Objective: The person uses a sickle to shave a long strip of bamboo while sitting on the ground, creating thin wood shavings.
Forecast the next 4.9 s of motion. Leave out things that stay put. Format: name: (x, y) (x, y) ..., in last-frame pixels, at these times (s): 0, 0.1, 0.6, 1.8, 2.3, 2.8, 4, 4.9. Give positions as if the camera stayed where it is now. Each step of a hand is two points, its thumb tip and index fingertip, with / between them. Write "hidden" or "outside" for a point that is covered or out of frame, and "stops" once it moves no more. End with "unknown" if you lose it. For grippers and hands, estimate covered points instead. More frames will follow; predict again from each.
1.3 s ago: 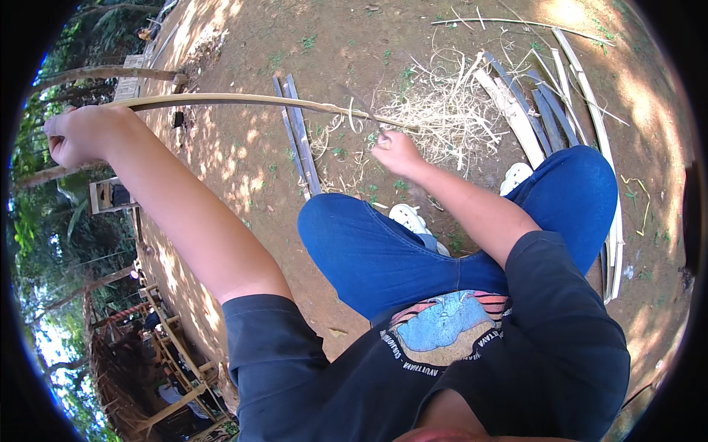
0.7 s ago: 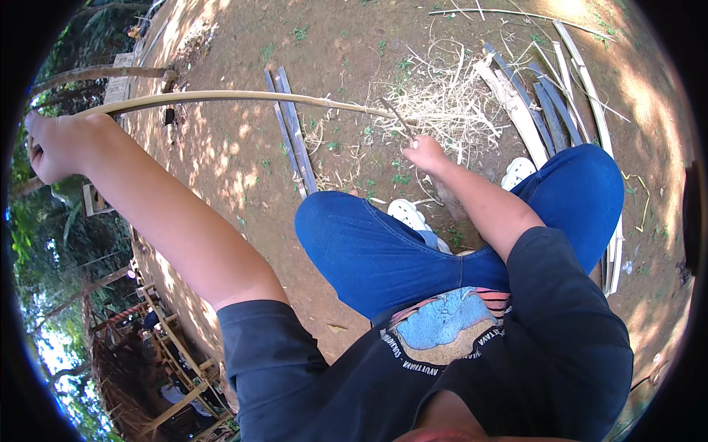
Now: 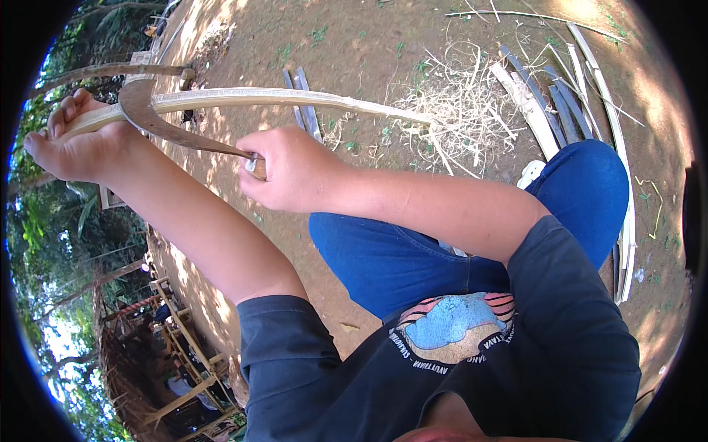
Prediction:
long pale bamboo strip: (252, 96) (250, 98) (263, 98) (245, 97) (258, 102) (240, 101) (238, 93) (242, 83)
curved sickle with wooden handle: (183, 137) (244, 115) (282, 114) (293, 108) (412, 131) (234, 119) (175, 132) (215, 103)
left hand: (33, 150)/(59, 135) (33, 152)/(57, 135) (36, 144)/(53, 129) (40, 136)/(53, 129) (44, 139)/(57, 132) (34, 159)/(48, 147) (36, 146)/(45, 133) (44, 128)/(46, 124)
right hand: (253, 173)/(267, 171) (296, 161)/(304, 160) (328, 160)/(339, 160) (320, 162)/(331, 161) (418, 155)/(425, 155) (284, 170)/(300, 170) (245, 172)/(259, 170) (261, 161)/(275, 159)

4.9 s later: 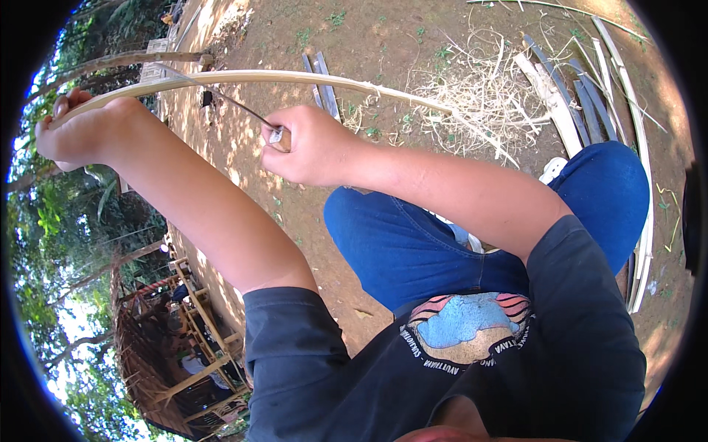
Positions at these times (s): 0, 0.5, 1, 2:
long pale bamboo strip: (252, 75) (264, 83) (254, 85) (257, 82)
curved sickle with wooden handle: (225, 97) (416, 110) (221, 103) (265, 97)
left hand: (52, 134)/(54, 130) (56, 134)/(58, 135) (48, 148)/(56, 137) (62, 135)/(59, 139)
right hand: (272, 154)/(287, 152) (421, 144)/(430, 149) (267, 129)/(289, 164) (284, 126)/(292, 157)

